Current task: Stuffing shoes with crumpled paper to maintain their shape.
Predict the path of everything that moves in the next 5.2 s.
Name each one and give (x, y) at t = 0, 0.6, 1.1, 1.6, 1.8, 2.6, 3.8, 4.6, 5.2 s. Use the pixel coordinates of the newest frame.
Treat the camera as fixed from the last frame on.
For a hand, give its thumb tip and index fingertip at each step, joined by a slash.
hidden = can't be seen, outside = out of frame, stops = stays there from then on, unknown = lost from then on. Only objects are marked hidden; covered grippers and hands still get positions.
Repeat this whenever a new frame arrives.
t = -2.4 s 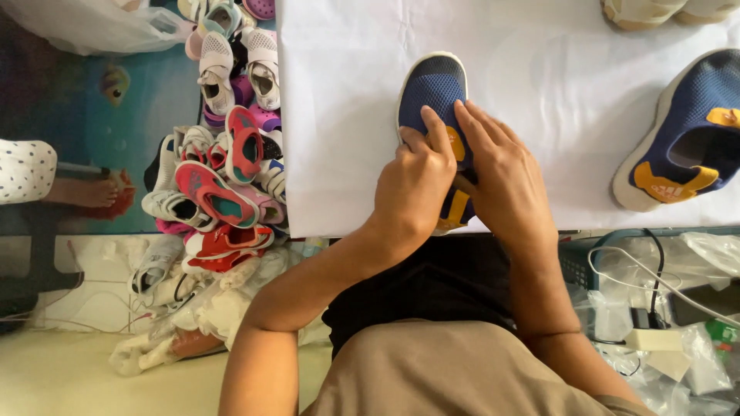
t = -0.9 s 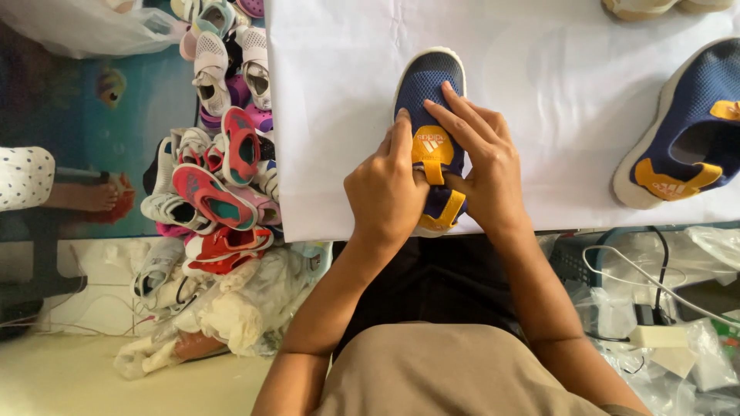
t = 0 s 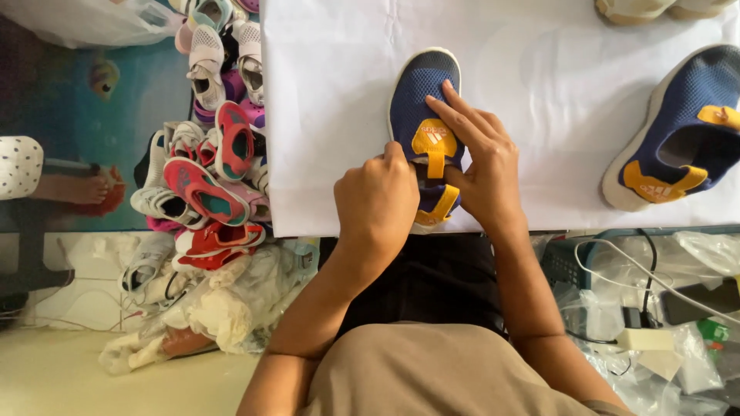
left hand: (397, 169)/(392, 167) (400, 165)/(398, 153) (408, 173)/(401, 170) (407, 186)/(398, 169) (414, 190)/(392, 156) (441, 188)/(407, 152) (435, 189)/(403, 153) (436, 190)/(403, 153) (426, 184)/(404, 153)
right hand: (454, 164)/(429, 97) (448, 172)/(428, 100) (425, 142)/(405, 95) (418, 132)/(404, 97) (421, 124)/(409, 92) (455, 176)/(423, 117) (442, 174)/(421, 121) (449, 165)/(448, 84) (444, 165)/(458, 81)

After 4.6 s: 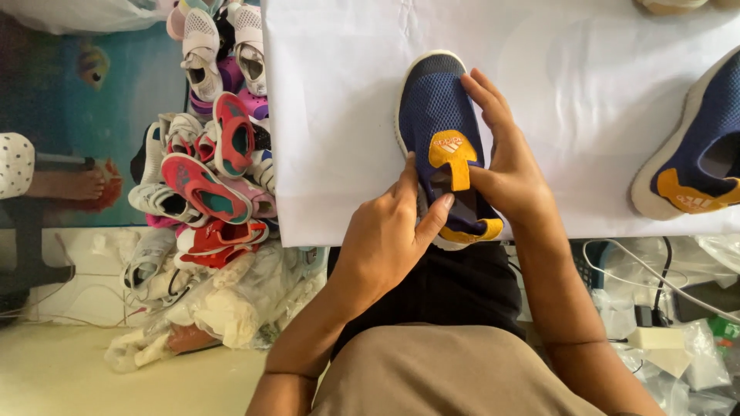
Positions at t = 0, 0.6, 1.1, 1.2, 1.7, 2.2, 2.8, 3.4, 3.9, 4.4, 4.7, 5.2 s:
left hand: (445, 202)/(409, 160) (434, 193)/(411, 161) (424, 186)/(407, 161) (422, 192)/(403, 159) (417, 184)/(415, 150) (426, 194)/(409, 109) (421, 197)/(406, 101) (432, 202)/(411, 104) (418, 192)/(415, 122) (408, 188)/(413, 127) (409, 175)/(415, 141) (410, 179)/(408, 159)
right hand: (458, 172)/(458, 85) (453, 172)/(468, 81) (431, 176)/(461, 74) (439, 189)/(461, 81) (505, 107)/(436, 124) (494, 127)/(447, 142) (481, 127)/(445, 145) (488, 136)/(456, 128) (472, 134)/(473, 96) (449, 201)/(468, 108) (455, 200)/(461, 104) (447, 198)/(454, 97)

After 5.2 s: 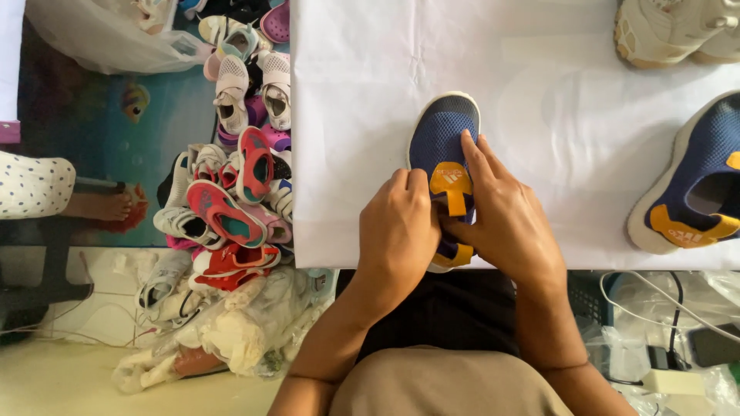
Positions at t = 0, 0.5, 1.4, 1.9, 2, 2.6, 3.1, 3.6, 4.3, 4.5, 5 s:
navy mesh shoe with yellow tabs: (446, 179) (451, 173) (445, 173) (438, 173) (435, 171) (437, 170) (450, 165) (444, 161) (448, 163) (446, 164) (449, 172)
left hand: (422, 207)/(420, 188) (428, 181)/(414, 184) (413, 196)/(417, 178) (422, 204)/(414, 181) (423, 206)/(415, 191) (427, 213)/(421, 193) (431, 209)/(422, 180) (429, 201)/(422, 194) (461, 209)/(434, 150) (443, 195)/(450, 154) (449, 183)/(454, 187)
right hand: (456, 226)/(465, 134) (473, 219)/(468, 126) (455, 199)/(438, 121) (440, 164)/(425, 131) (434, 163)/(427, 134) (433, 154)/(423, 137) (451, 189)/(437, 168) (426, 170)/(417, 155) (471, 219)/(480, 155) (464, 209)/(479, 158) (512, 171)/(493, 145)

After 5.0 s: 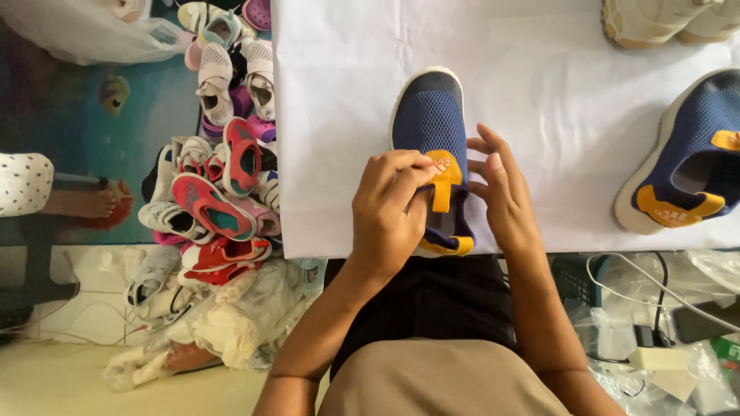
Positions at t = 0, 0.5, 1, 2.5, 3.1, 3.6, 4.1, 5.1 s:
left hand: (433, 170)/(438, 174) (455, 139)/(393, 58) (457, 118)/(438, 90) (420, 192)/(414, 164) (433, 206)/(435, 189) (430, 197)/(428, 175) (433, 197)/(430, 173) (410, 187)/(436, 113)
right hand: (497, 156)/(478, 130) (448, 183)/(452, 130) (435, 198)/(451, 131) (436, 180)/(463, 118) (447, 179)/(448, 106) (478, 205)/(478, 125) (479, 187)/(472, 133) (474, 200)/(466, 139)

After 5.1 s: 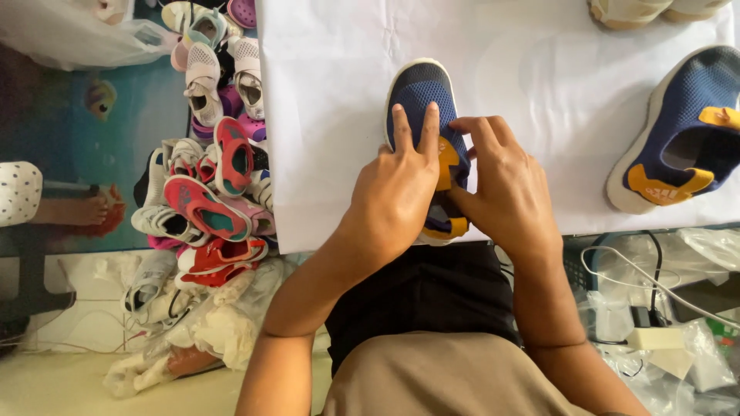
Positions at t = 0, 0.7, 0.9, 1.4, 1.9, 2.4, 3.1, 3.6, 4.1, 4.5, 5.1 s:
navy mesh shoe with yellow tabs: (430, 148) (430, 146) (437, 148) (434, 143) (443, 143) (437, 143) (425, 146) (428, 142) (432, 138) (441, 130) (440, 131)
left hand: (403, 179)/(426, 103) (412, 175)/(433, 102) (429, 184)/(415, 102) (423, 156)/(387, 119) (429, 166)/(394, 120) (422, 148)/(397, 108) (447, 118)/(399, 51) (454, 175)/(370, 76) (434, 167)/(377, 93) (457, 214)/(433, 184) (492, 193)/(415, 185)
right hand: (467, 190)/(456, 128) (453, 187)/(447, 90) (456, 181)/(459, 93) (438, 223)/(466, 95) (478, 204)/(474, 136) (465, 192)/(464, 133) (441, 204)/(451, 134) (449, 203)/(454, 132) (460, 189)/(456, 135) (469, 165)/(474, 109) (461, 167)/(450, 116)

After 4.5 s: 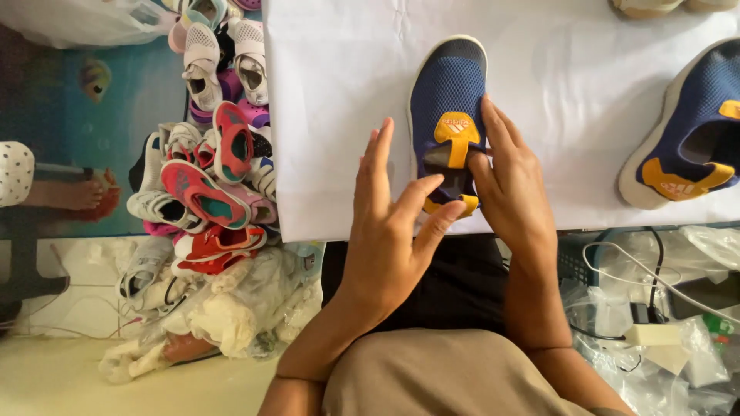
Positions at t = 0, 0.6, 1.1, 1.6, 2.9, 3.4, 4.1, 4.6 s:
navy mesh shoe with yellow tabs: (450, 125) (448, 126) (444, 128) (444, 136) (447, 126) (466, 129) stops
left hand: (465, 212)/(441, 181) (501, 191)/(422, 181) (496, 191)/(417, 179) (495, 221)/(454, 165) (465, 202)/(430, 142) (491, 213)/(468, 179) (497, 226)/(455, 191) (478, 231)/(427, 166)
right hand: (478, 161)/(484, 104) (469, 163)/(460, 111) (460, 165)/(451, 113) (465, 163)/(461, 115) (508, 133)/(498, 100) (514, 128)/(451, 102) (500, 131)/(441, 112) (511, 122)/(451, 101)

